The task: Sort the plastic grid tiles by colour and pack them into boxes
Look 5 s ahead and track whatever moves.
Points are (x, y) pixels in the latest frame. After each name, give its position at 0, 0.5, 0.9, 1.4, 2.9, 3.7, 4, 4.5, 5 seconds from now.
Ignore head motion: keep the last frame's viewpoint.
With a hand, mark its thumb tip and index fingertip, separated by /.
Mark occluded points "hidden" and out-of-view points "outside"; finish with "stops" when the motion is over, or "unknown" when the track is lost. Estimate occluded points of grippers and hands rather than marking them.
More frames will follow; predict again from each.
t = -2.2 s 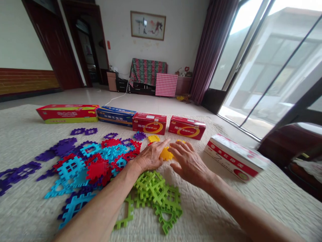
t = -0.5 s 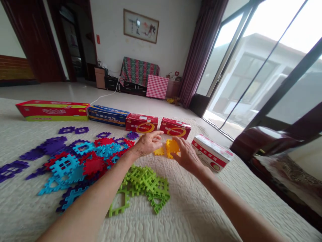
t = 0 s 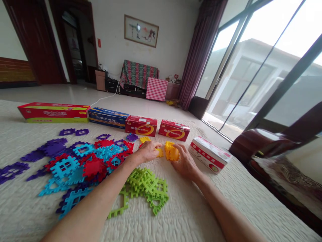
solid yellow tile: (145, 140) (145, 140) (145, 140) (145, 140) (170, 153) (173, 156) (173, 157) (173, 157) hidden
solid yellow tile: (160, 153) (160, 153) hidden hidden hidden hidden hidden (159, 153) (171, 151)
left hand: (155, 151)/(161, 147) (157, 153)/(164, 149) (161, 156)/(168, 148) (162, 154)/(169, 148) (167, 146)/(169, 147) (166, 154)/(168, 153) (163, 150)/(164, 149) (156, 157)/(158, 154) (165, 155)/(175, 142)
right hand: (175, 160)/(173, 146) (175, 160)/(174, 146) (173, 161)/(170, 149) (173, 160)/(172, 146) (174, 159)/(172, 151) (181, 156)/(178, 152) (180, 155)/(179, 150) (177, 156)/(175, 152) (178, 150)/(176, 147)

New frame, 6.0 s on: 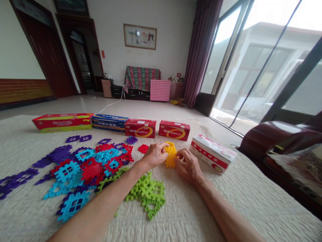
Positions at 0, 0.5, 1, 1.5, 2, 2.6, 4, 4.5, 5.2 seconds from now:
green grid tile: hidden hidden hidden hidden hidden (142, 171) (149, 150) (152, 147) (152, 147)
left hand: (165, 154)/(169, 147) (146, 145)/(151, 142) (126, 166)/(135, 163) (126, 165)/(135, 161) (127, 165)/(135, 161) (132, 169)/(139, 169) (132, 164)/(138, 163) stops
right hand: (178, 160)/(178, 159) (180, 156)/(179, 155) (148, 150)/(144, 145) (140, 158)/(139, 152) (134, 178)/(133, 168) (151, 163)/(148, 163) (148, 156)/(148, 147) (150, 149)/(153, 141) (146, 174)/(146, 164)

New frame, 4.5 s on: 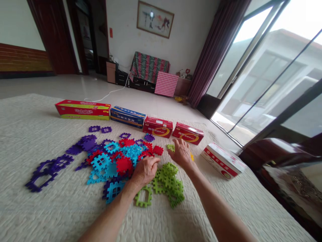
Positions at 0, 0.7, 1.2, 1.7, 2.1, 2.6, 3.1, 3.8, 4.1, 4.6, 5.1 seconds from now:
green grid tile: hidden (169, 168) (171, 145) (172, 148) stops
right hand: (170, 151)/(172, 143) (169, 173)/(168, 164) (169, 148)/(173, 143) (184, 155)/(194, 147) (181, 156)/(192, 146) (183, 156)/(190, 147) (183, 157)/(190, 146) (184, 156)/(191, 145) (183, 154)/(179, 140) (182, 153)/(175, 142) (182, 153)/(176, 146)

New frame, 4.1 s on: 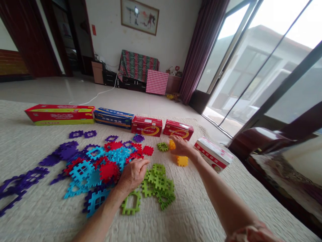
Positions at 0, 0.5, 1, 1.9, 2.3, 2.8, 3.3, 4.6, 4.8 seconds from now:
green grid tile: (158, 169) (158, 169) (158, 169) (158, 169) (158, 169) (158, 169) (158, 169) (161, 145) (161, 146)
left hand: (146, 164)/(150, 164) (146, 165)/(151, 164) (146, 164)/(151, 164) (156, 157)/(163, 154) (173, 138)/(175, 135) (155, 154)/(159, 152) (147, 162)/(151, 159) stops
right hand: (173, 151)/(169, 138) (172, 151)/(165, 140) (173, 151)/(167, 144) (185, 146)/(182, 143) (187, 144)/(183, 141) (183, 147)/(180, 144) (162, 174)/(158, 166) (164, 152)/(158, 142) (164, 152)/(158, 142)

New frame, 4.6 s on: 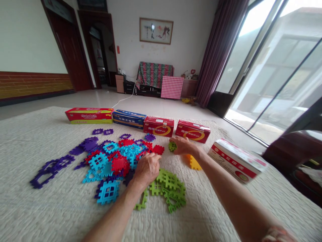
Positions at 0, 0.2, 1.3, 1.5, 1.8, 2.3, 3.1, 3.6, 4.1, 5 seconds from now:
green grid tile: hidden hidden (170, 182) (169, 182) (170, 181) (171, 180) (173, 144) (171, 147) (171, 147) hidden
solid green tile: hidden hidden hidden hidden hidden hidden (163, 175) (163, 175) (167, 176) (173, 143)
right hand: (176, 152)/(170, 143) (176, 152)/(169, 141) (170, 188)/(167, 175) (170, 187)/(167, 175) (172, 187)/(169, 173) (171, 187)/(169, 171) (173, 147)/(172, 140) (170, 172)/(166, 164) (167, 182)/(163, 170) (179, 148)/(173, 140)

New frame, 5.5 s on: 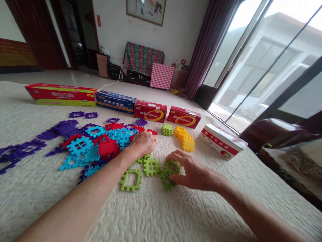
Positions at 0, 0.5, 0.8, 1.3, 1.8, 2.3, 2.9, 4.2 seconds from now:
green window tile: (172, 168) (170, 166) (171, 138) (167, 127) (167, 127) (167, 127) (167, 127) hidden
green window tile: (151, 167) (151, 167) (151, 167) (151, 167) (151, 167) (151, 167) (159, 162) (163, 157)
right hand: (175, 175)/(167, 163) (177, 174)/(167, 160) (176, 144)/(168, 135) (175, 129)/(167, 120) (172, 191)/(164, 173) (165, 190)/(159, 173) (165, 171)/(160, 160) (169, 130)/(164, 122)

